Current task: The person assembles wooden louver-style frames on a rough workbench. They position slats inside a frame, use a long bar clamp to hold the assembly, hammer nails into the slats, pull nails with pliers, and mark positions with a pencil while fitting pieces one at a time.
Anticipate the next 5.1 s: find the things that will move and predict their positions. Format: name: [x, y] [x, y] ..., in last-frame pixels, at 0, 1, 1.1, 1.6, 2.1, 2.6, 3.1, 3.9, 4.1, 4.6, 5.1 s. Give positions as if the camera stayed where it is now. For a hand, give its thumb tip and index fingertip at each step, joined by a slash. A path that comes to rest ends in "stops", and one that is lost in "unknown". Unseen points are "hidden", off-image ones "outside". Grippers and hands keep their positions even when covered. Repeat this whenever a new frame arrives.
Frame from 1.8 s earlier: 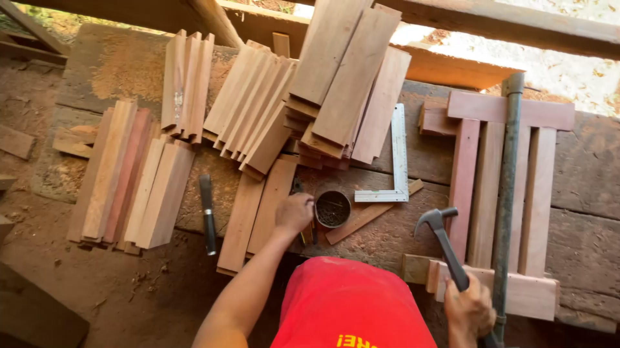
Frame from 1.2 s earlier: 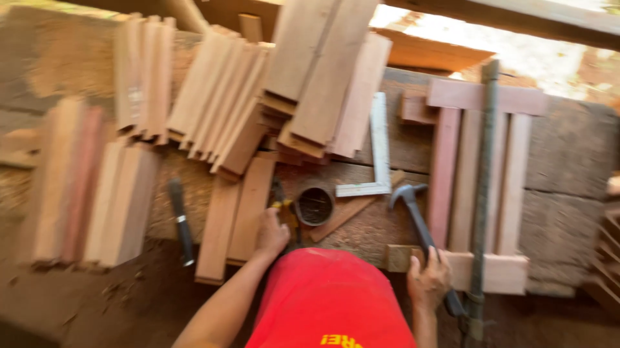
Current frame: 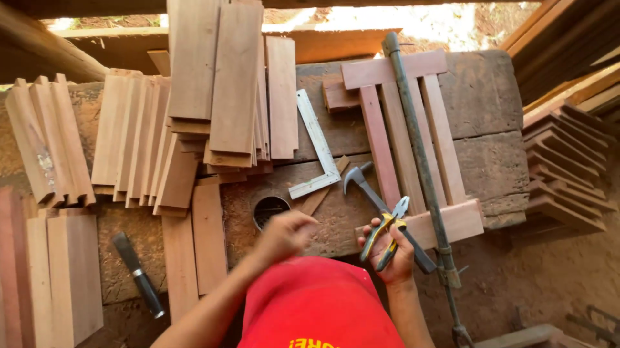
yellow and black pliers: [386, 228] [385, 263] [385, 263] [409, 250] [371, 244] [377, 244] [380, 245] [393, 256] [397, 256] [411, 269] [412, 273]
small metal nail: hidden hidden hidden hidden hidden [374, 220] [379, 226] [400, 240] hidden hidden hidden
left hand: [314, 230]/[316, 226] [292, 223]/[294, 221] [289, 224]/[292, 220] [303, 207]/[303, 198] [355, 208]/[356, 209] [373, 222]/[374, 223] [373, 229]/[377, 225] [393, 248]/[395, 245] [395, 255]/[397, 253] [397, 291]/[403, 281] [396, 295]/[408, 282]
right hand: [398, 223]/[384, 216] [376, 270]/[372, 264] [378, 268]/[376, 260] [393, 261]/[397, 241] [361, 252]/[358, 245] [360, 252]/[359, 245] [368, 250]/[377, 239] [376, 258]/[383, 245] [379, 259]/[394, 239] [390, 275]/[414, 252] [390, 270]/[418, 252]

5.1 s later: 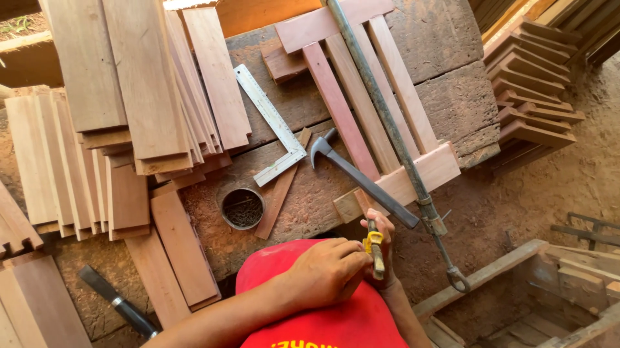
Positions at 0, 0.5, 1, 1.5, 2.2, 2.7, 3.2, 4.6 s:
yellow and black pliers: [375, 246] [374, 244] [373, 242] [350, 224] [327, 230] [319, 214] [310, 206] [310, 206]
left hand: [361, 279]/[369, 262] [359, 275]/[366, 260] [360, 267]/[366, 253] [351, 223]/[350, 218] [324, 217]/[314, 228] [297, 201]/[296, 217] [283, 199]/[285, 193] [308, 33]/[308, 34]
right hand: [355, 247]/[376, 221] [355, 244]/[374, 220] [350, 247]/[371, 221] [343, 244]/[343, 219] [327, 244]/[333, 242] [318, 232]/[337, 214] [337, 218]/[346, 197] unknown

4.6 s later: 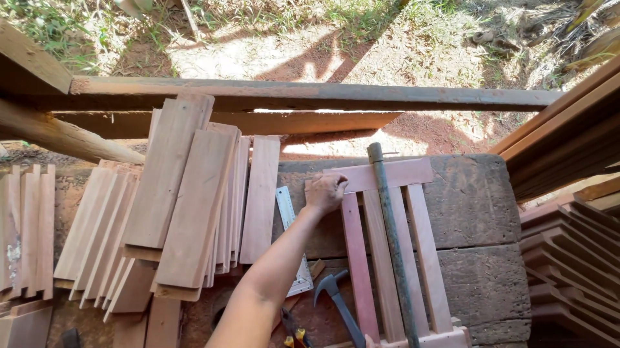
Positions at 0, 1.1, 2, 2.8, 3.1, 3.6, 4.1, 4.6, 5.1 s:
claw hammer with dark handle: [346, 314] hidden [368, 238] [390, 227] [363, 238] [358, 237] [360, 227] [376, 241] [360, 238]
left hand: [345, 182]/[345, 181] [347, 191]/[348, 191] [345, 192]/[347, 191] [331, 180]/[335, 169] [328, 178]/[326, 166] stops

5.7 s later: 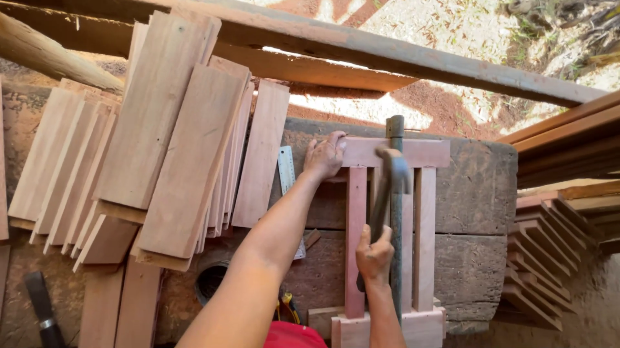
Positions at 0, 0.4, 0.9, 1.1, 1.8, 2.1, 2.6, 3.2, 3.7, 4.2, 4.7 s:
claw hammer with dark handle: [379, 215] [366, 216] [371, 216] [371, 215] [365, 245] [364, 277] [364, 301] stops
yellow and black pliers: [285, 304] [285, 304] [285, 304] [285, 304] [285, 304] [285, 304] [285, 304] [279, 305] [282, 298] [307, 310] [314, 328]
left hand: [342, 147]/[341, 135] [343, 147]/[342, 137] [343, 145]/[342, 135] [343, 146]/[342, 134] [344, 150]/[336, 134] [302, 273]/[304, 267] [199, 326]/[197, 320] [224, 301]/[223, 296] [220, 303]/[219, 301] [222, 286]/[224, 276] [298, 326]/[300, 317]
right hand: [366, 227]/[377, 223] [361, 227]/[371, 224] [360, 229]/[373, 226] [360, 225]/[371, 224] [356, 250]/[367, 250] [354, 287]/[362, 287] [353, 319]/[371, 312] [269, 345]/[282, 318] [279, 341]/[294, 309] outside/[294, 335] outside/[294, 347]

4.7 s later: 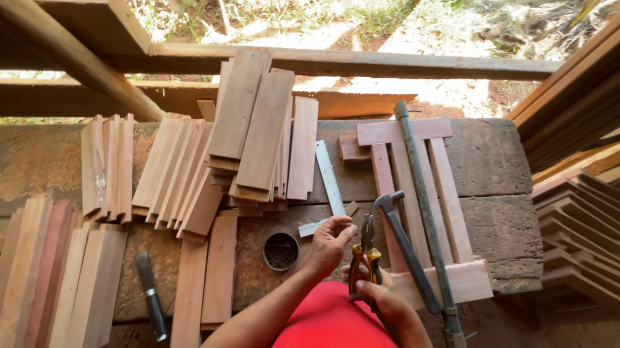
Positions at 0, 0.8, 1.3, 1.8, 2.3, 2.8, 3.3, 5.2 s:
yellow and black pliers: [366, 255] [378, 261] [399, 273] [399, 278] [399, 292] [394, 289] [363, 264] [349, 241]
small metal nail: [353, 220] [377, 236] [395, 256] hidden hidden hidden hidden [376, 139]
left hand: [352, 229]/[353, 224] [372, 243]/[374, 238] [390, 265]/[389, 261] [393, 292]/[394, 281] [390, 310]/[398, 295] [392, 302]/[403, 273] [373, 261]/[371, 254] [373, 141]/[374, 138]
right hand: [358, 282]/[352, 258] [368, 276]/[379, 254] [371, 285]/[383, 260] [374, 282]/[389, 256] [385, 276]/[409, 266] [381, 287]/[400, 271] [360, 282]/[364, 263] unknown

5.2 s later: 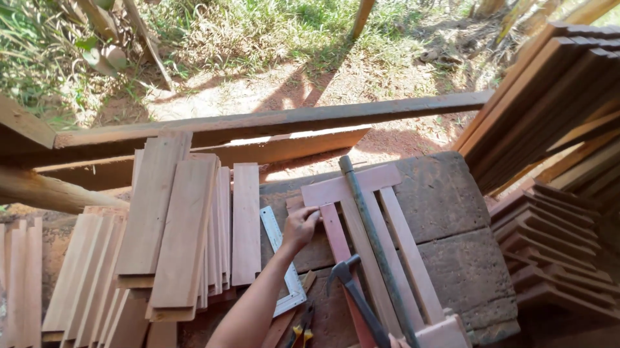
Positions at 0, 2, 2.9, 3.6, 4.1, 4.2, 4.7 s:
claw hammer with dark handle: [362, 305] [387, 281] [375, 238] [380, 241] [367, 231] [372, 234] [366, 232]
small metal nail: [320, 209] [354, 193] [353, 193] hidden hidden hidden hidden
left hand: [316, 212]/[318, 208] [353, 197]/[354, 195] [353, 196]/[354, 194] [335, 182]/[332, 180] stops

